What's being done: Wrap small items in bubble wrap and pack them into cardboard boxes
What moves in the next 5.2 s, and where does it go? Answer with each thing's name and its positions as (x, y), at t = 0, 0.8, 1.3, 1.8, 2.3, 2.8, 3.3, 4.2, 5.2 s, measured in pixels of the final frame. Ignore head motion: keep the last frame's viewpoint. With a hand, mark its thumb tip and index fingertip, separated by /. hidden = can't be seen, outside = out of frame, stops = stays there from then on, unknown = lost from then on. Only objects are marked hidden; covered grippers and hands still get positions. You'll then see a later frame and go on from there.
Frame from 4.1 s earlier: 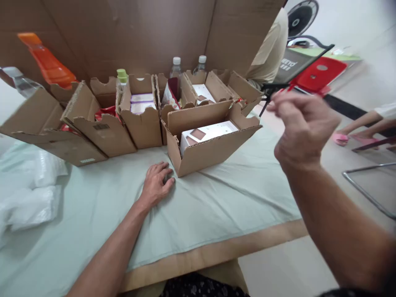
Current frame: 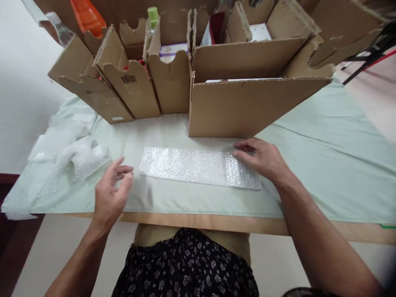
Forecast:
wide bubble wrap sheet: (199, 167) (200, 167) (206, 172) (203, 183) (196, 184) (199, 171) (199, 170) (197, 174) (203, 175)
left hand: (132, 171)/(126, 157) (182, 163)/(185, 153) (178, 165)/(188, 158) (159, 201)/(157, 195) (149, 156)/(146, 144) (149, 157)/(147, 143) (192, 170)/(190, 151) (192, 176)/(188, 153) (154, 198)/(157, 173)
right hand: (233, 151)/(233, 149) (247, 155)/(246, 158) (270, 192)/(273, 199) (268, 220)/(263, 221) (244, 176)/(248, 158) (248, 152)/(254, 136) (190, 164)/(186, 148) (197, 174)/(197, 155) (268, 183)/(258, 183)

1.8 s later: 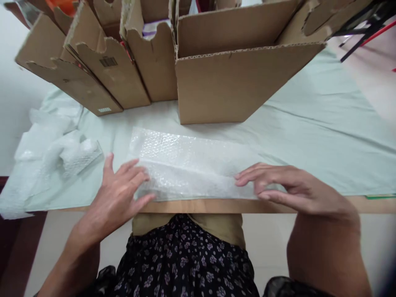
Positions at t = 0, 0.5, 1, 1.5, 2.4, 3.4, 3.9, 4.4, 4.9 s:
wide bubble wrap sheet: (195, 167) (191, 171) (194, 157) (193, 157) (191, 160) (196, 160) (191, 160) (197, 156) (200, 161)
left hand: (153, 189)/(150, 183) (141, 146)/(138, 134) (142, 147)/(138, 132) (187, 157)/(184, 138) (186, 163)/(181, 140) (148, 187)/(150, 162) (153, 193)/(152, 167) (140, 175)/(145, 166) (141, 159)/(142, 159)
right hand: (260, 198)/(255, 199) (238, 159)/(242, 141) (242, 134)/(248, 117) (184, 151)/(180, 135) (191, 161)/(191, 142) (261, 163)/(252, 165) (264, 182)/(244, 174) (280, 165)/(277, 167) (260, 154)/(261, 157)

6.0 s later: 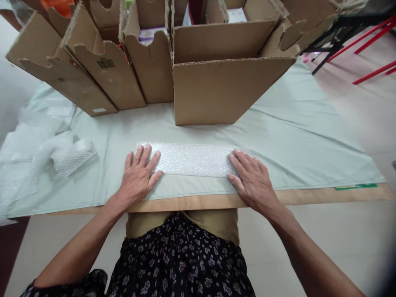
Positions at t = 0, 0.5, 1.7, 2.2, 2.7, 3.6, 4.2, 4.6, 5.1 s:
wide bubble wrap sheet: (191, 159) (192, 160) (163, 168) (150, 145) (150, 145) (156, 151) (158, 155) (157, 153) (153, 173)
left hand: (161, 171)/(160, 154) (142, 159)/(139, 156) (151, 127)/(154, 112) (128, 159)/(140, 148) (146, 165)/(140, 147) (143, 171)/(147, 163) (146, 174)/(150, 164) (145, 161)/(140, 150) (155, 174)/(159, 161)
right hand: (229, 173)/(226, 156) (233, 155)/(235, 155) (178, 197)/(167, 194) (173, 153)/(161, 147) (165, 169)/(160, 153) (164, 166)/(161, 159) (164, 169)/(158, 165) (166, 165)/(160, 159) (161, 174)/(156, 172)

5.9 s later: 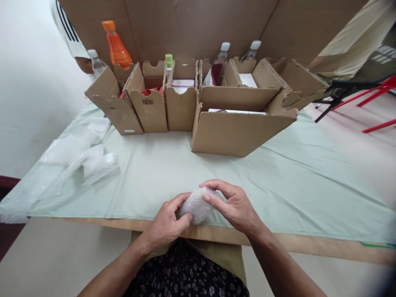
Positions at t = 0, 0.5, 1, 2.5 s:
wide bubble wrap sheet: (198, 205) (219, 200) (268, 84) (207, 110)
left hand: (191, 215)/(197, 193) (197, 150)/(201, 130) (200, 129)/(204, 125) (200, 131)/(190, 109)
right hand: (202, 193)/(198, 189) (227, 192)/(225, 192) (291, 84)/(281, 70) (303, 123)/(316, 109)

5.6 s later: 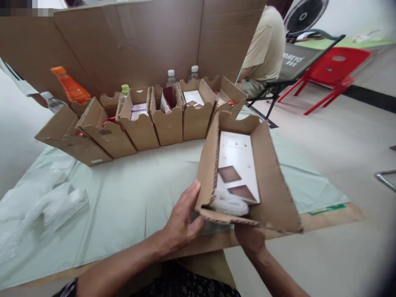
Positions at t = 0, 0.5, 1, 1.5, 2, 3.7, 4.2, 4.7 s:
cardboard box with long white carton: (244, 175) (277, 131) (281, 122) (264, 108) (263, 102) (238, 103) stops
cardboard box with red and clear snack bag: (226, 99) (226, 99) (226, 99) (226, 99) (226, 99) (216, 120) (218, 138) (223, 174)
left hand: (205, 216)/(202, 185) (252, 161)/(250, 137) (245, 160)/(245, 144) (245, 160)/(245, 142) (243, 160)/(246, 150) (156, 181)/(161, 179) (156, 181)/(160, 179) (190, 168)/(197, 143)

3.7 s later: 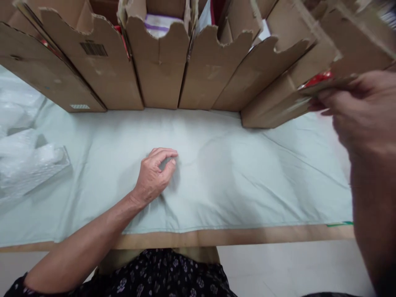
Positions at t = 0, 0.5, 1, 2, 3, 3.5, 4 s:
cardboard box with red and clear snack bag: (300, 83) (312, 125) (331, 189) (200, 97) (196, 99) stops
narrow bubble wrap strip: (34, 165) (34, 165) (34, 165) (34, 165) (34, 165) (34, 165) (45, 149)
left hand: (171, 159)/(179, 158) (171, 159)/(177, 157) (229, 154)/(254, 118) (161, 153)/(142, 121) (192, 189)/(194, 186) unknown

